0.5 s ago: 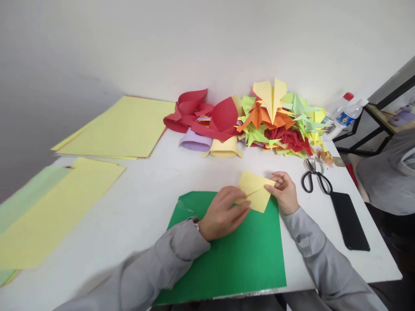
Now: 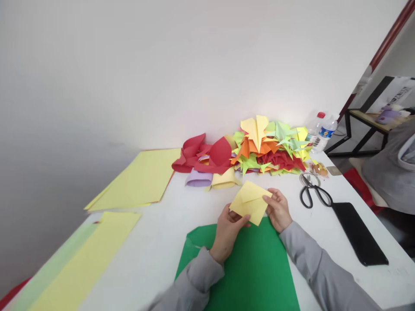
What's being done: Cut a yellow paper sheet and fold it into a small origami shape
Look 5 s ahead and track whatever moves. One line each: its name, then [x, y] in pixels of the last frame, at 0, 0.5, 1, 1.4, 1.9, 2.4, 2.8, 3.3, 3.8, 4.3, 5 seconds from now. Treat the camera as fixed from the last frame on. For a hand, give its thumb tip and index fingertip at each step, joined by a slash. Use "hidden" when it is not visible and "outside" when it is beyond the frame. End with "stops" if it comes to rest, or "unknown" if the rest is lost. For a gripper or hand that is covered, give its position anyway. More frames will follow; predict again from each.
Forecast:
left hand: [252, 215]/[243, 205] [252, 209]/[246, 206] [250, 208]/[247, 206] [249, 209]/[247, 209] [253, 214]/[251, 214] [252, 215]/[253, 217] [253, 216]/[252, 218] [255, 219]/[254, 221] [254, 215]/[254, 221] [253, 216]/[250, 227] [253, 215]/[251, 218]
right hand: [264, 196]/[268, 191] [250, 209]/[249, 207] [253, 204]/[251, 203] [251, 208]/[252, 211] [248, 212]/[250, 216] [249, 213]/[250, 217] [248, 217]/[250, 217] [251, 219]/[247, 212] [250, 216]/[248, 210] [253, 216]/[250, 206] [253, 213]/[248, 206]

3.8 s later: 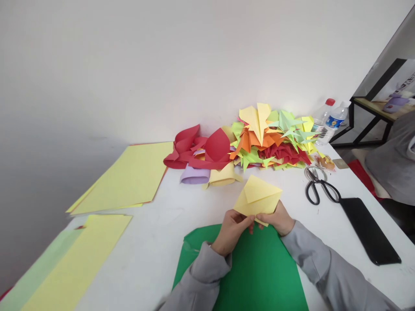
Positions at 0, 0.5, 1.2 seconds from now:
left hand: [258, 216]/[258, 222] [258, 218]/[254, 229] [258, 217]/[255, 219]

